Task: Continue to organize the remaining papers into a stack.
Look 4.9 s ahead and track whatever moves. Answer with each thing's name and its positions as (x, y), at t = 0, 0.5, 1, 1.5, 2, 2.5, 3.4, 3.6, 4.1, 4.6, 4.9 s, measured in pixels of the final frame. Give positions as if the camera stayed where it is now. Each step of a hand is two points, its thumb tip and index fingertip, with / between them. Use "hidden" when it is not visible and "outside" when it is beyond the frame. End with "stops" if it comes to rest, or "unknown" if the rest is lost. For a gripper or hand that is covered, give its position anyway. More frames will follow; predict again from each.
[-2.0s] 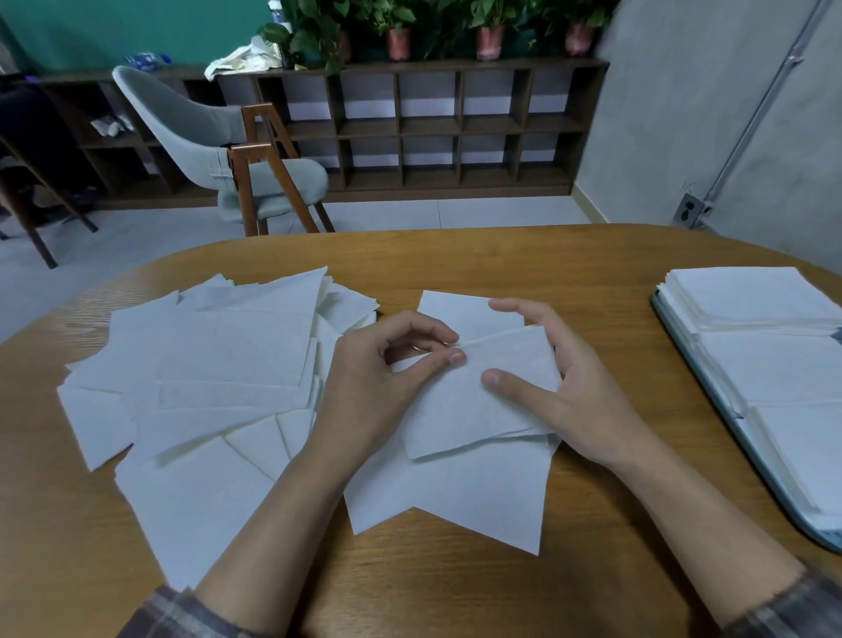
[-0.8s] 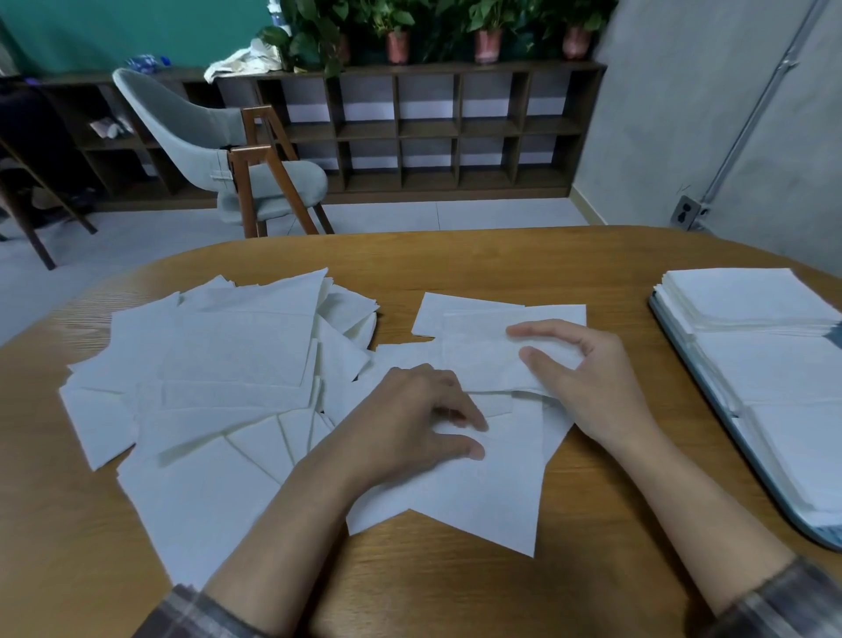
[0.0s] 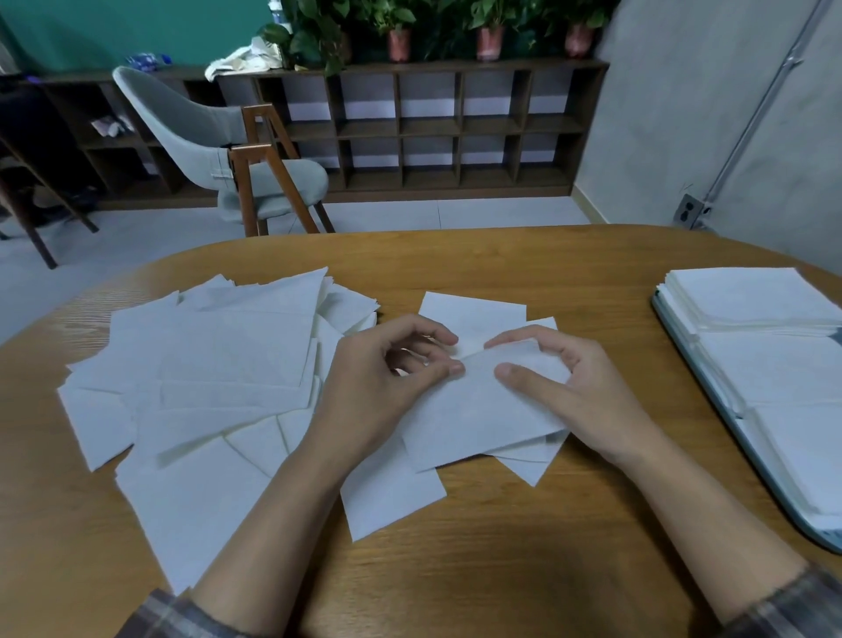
stack of white paper napkins: (497, 368) (479, 388) (515, 338) (530, 330) (535, 312) (507, 330) (520, 316) (517, 329) (500, 351) (478, 350) (495, 350)
white paper napkin: (411, 360) (411, 360) (411, 360) (458, 370) (467, 368) (473, 383) (483, 376) (499, 411) (494, 458) (467, 407) (481, 379)
left hand: (459, 369)/(450, 349) (456, 352)/(443, 332) (459, 360)/(437, 313) (462, 383)/(464, 380) (448, 354)/(459, 364) (455, 353)/(464, 357) (448, 350)/(450, 348) (448, 344)/(450, 354) (485, 385)/(475, 391) (377, 302)/(389, 315) (449, 325)/(440, 311)
right hand: (497, 367)/(489, 352) (491, 371)/(503, 293) (537, 339)/(525, 317) (554, 331)/(540, 307) (564, 326)/(542, 298) (512, 353)/(506, 341) (543, 323)/(535, 321) (544, 322)/(521, 317) (504, 351)/(497, 344) (478, 380)/(478, 371) (515, 343)/(506, 344)

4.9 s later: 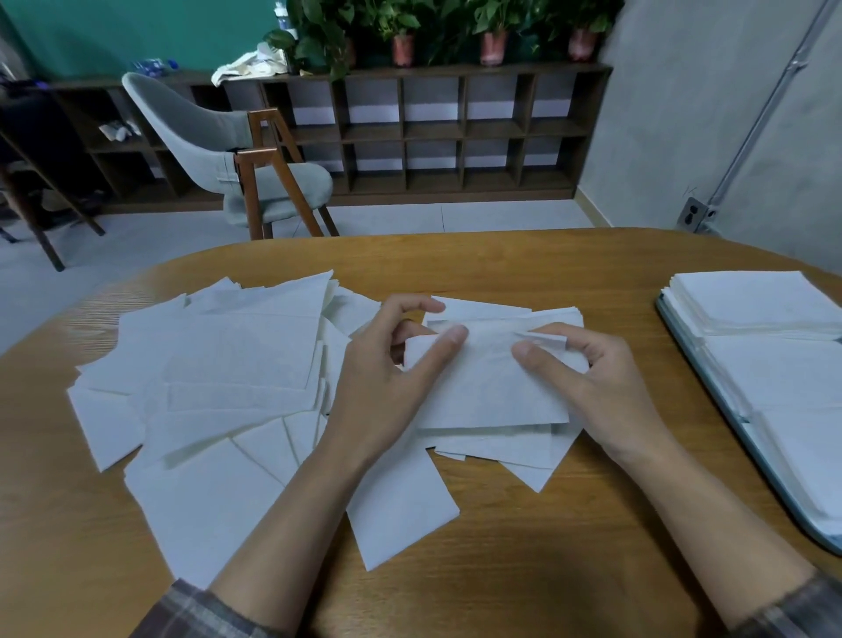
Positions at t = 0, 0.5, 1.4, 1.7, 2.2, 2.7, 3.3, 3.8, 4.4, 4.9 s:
stack of white paper napkins: (500, 353) (491, 377) (527, 348) (537, 339) (532, 337) (534, 327) (499, 362) (499, 363) (535, 336) (522, 328)
white paper napkin: hidden (471, 457) (475, 426) (477, 421) (493, 415) (496, 376) (485, 365) (497, 364) hidden hidden
white paper napkin: hidden hidden hidden hidden (494, 423) (494, 423) (494, 423) (494, 423) (490, 405) (497, 386)
left hand: (455, 328)/(446, 314) (468, 346)/(453, 318) (490, 443)/(486, 385) (497, 474)/(496, 399) (487, 408)/(498, 410) (448, 350)/(465, 371) (462, 345)/(449, 327) (462, 341)/(434, 304) (497, 433)/(484, 372) (481, 377)/(485, 381)
right hand: (520, 346)/(511, 347) (510, 351)/(521, 301) (546, 342)/(535, 320) (559, 336)/(549, 314) (560, 337)/(538, 309) (557, 322)/(538, 307) (520, 344)/(509, 332) (521, 348)/(550, 273) (555, 337)/(540, 310) (538, 325)/(526, 308)

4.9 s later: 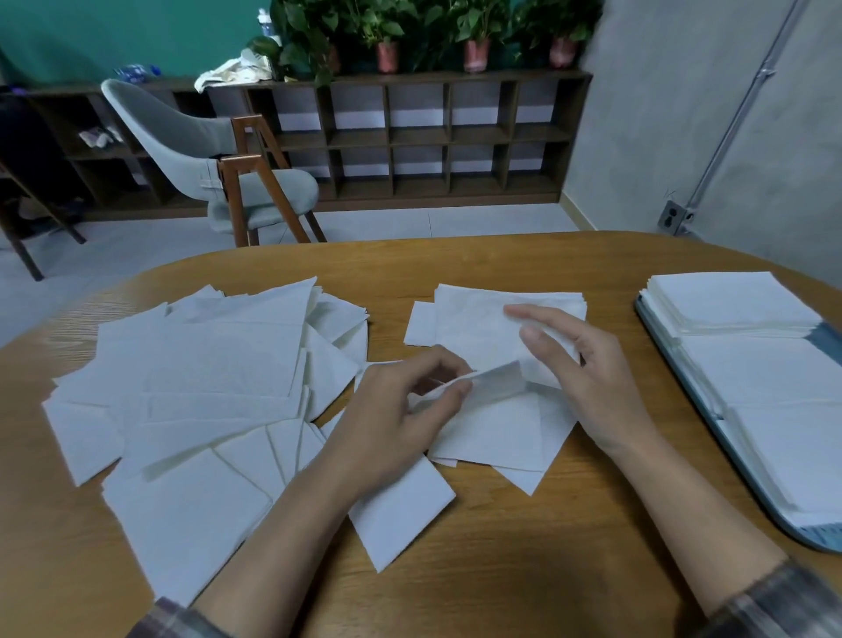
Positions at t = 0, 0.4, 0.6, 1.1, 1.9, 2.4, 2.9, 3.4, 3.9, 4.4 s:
stack of white paper napkins: (503, 332) (502, 322) (486, 357) (485, 362) (499, 360) (491, 360) (479, 355) (460, 399) (467, 378) (512, 349)
white paper napkin: (474, 389) (477, 373) (480, 361) (484, 365) hidden hidden hidden hidden hidden hidden
white paper napkin: (399, 502) (399, 502) (399, 502) (399, 502) (411, 495) (428, 455) (447, 417) (449, 404) hidden hidden
white paper napkin: hidden hidden hidden hidden hidden hidden hidden hidden (406, 437) (440, 402)
left hand: (462, 380)/(466, 385) (446, 367)/(447, 354) (433, 354)/(427, 338) (439, 347)/(417, 315) (432, 443)/(437, 410) (442, 414)/(435, 409) (446, 384)/(442, 373) (447, 372)/(435, 347) (437, 359)/(421, 325) (458, 422)/(455, 405)
right hand: (517, 328)/(506, 312) (513, 341)/(509, 341) (508, 344)/(502, 319) (508, 349)/(529, 277) (517, 357)/(507, 338) (509, 345)/(495, 340) (481, 371)/(470, 370) (470, 380)/(477, 307) (489, 372)/(475, 337) (533, 345)/(517, 321)

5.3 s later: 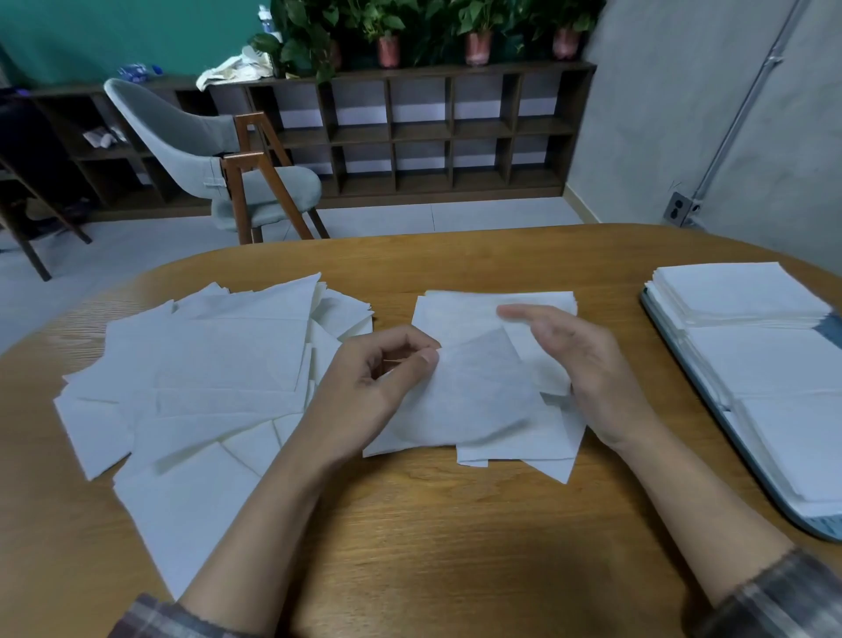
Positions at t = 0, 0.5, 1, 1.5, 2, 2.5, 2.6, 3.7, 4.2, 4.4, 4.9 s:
stack of white paper napkins: (507, 329) (466, 390) (467, 381) (506, 346) (510, 338) (497, 341) (497, 377) (480, 372) (478, 372) (476, 374) (472, 388)
white paper napkin: (387, 442) (387, 442) (387, 442) (444, 407) (445, 390) (461, 393) (448, 405) (467, 370) (470, 366) (468, 368) (467, 383)
left hand: (428, 351)/(436, 372) (443, 357)/(444, 343) (440, 346)/(438, 329) (465, 425)/(444, 370) (451, 398)/(447, 398) (442, 364)/(449, 364) (448, 364)/(455, 351) (439, 374)/(422, 307) (442, 377)/(437, 334) (425, 375)/(438, 368) (440, 355)/(440, 341)
right hand: (530, 318)/(501, 314) (477, 379)/(466, 331) (493, 355)/(510, 289) (521, 345)/(515, 322) (536, 339)/(521, 314) (494, 350)/(473, 352) (478, 368)/(467, 363) (493, 353)/(489, 321) (499, 352)/(492, 319) (512, 337)/(494, 320) (504, 339)/(480, 332)

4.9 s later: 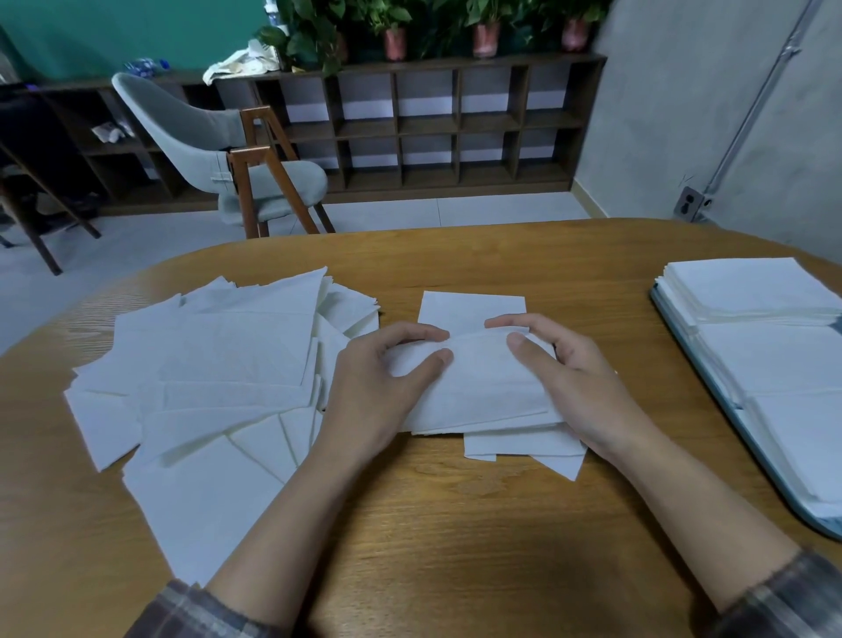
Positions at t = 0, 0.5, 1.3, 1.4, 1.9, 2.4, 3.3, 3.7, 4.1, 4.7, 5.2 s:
stack of white paper napkins: (479, 384) (477, 388) (478, 389) (478, 391) (475, 397) (473, 395) (472, 397) (471, 405) (482, 373) (507, 345) (501, 338)
white paper napkin: (474, 379) (471, 383) (473, 382) (472, 383) (471, 388) (469, 385) (464, 392) (467, 402) (479, 374) hidden hidden
white paper napkin: (520, 442) (520, 442) (520, 442) (520, 442) (520, 442) (520, 442) (520, 442) (520, 442) (520, 442) (520, 442) (491, 385)
left hand: (446, 350)/(447, 337) (443, 354)/(446, 346) (442, 348)/(446, 349) (446, 352)/(450, 349) (448, 357)/(447, 355) (437, 352)/(437, 352) (454, 360)/(450, 327) (467, 373)/(461, 340) (449, 328)/(438, 302) (495, 397)/(477, 338) (471, 384)/(474, 389)
right hand: (512, 334)/(487, 327) (507, 338)/(482, 328) (497, 347)/(481, 331) (496, 350)/(479, 335) (493, 356)/(473, 345) (482, 371)/(471, 335) (479, 377)/(493, 294) (475, 383)/(489, 297) (504, 356)/(523, 270) (525, 342)/(514, 311) (528, 343)/(500, 318)

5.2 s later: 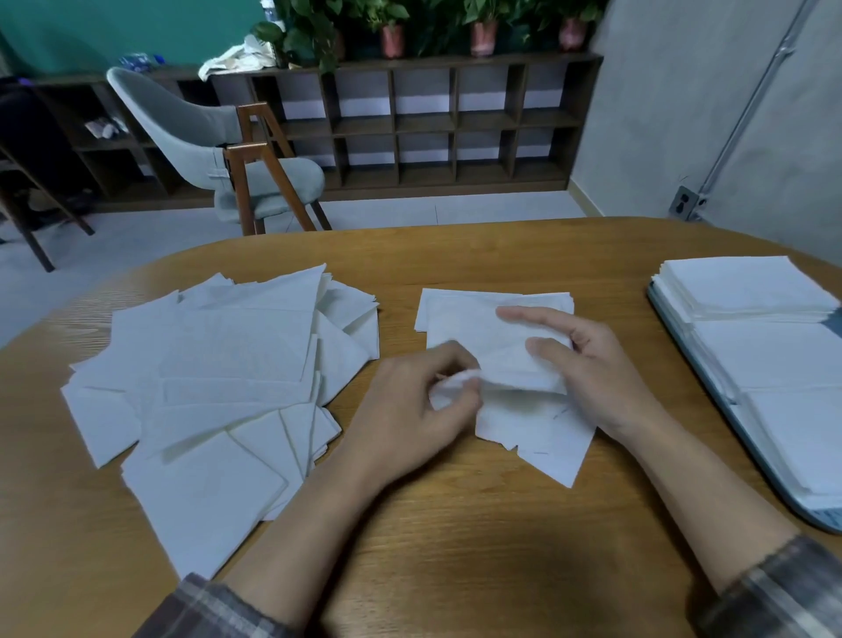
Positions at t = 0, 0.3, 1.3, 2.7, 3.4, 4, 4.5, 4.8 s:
stack of white paper napkins: (500, 334) (502, 364) (478, 361) (511, 331) (504, 335) (484, 356) (490, 349) (487, 342)
white paper napkin: (493, 379) (468, 360) (474, 360) hidden hidden hidden hidden hidden
white paper napkin: (513, 421) (513, 421) (513, 421) (493, 406) (487, 396) (477, 365) (490, 349) hidden
left hand: (471, 380)/(474, 385) (450, 339)/(448, 322) (438, 330)/(429, 300) (483, 423)/(467, 413) (455, 377)/(458, 396) (454, 343)/(444, 320) (454, 337)/(424, 298) (455, 336)/(422, 287)
right hand: (527, 339)/(500, 315) (500, 342)/(498, 357) (502, 343)/(510, 283) (537, 336)/(518, 303) (527, 339)/(505, 312) (502, 340)/(493, 342) (516, 331)/(548, 256) (506, 345)/(497, 318)

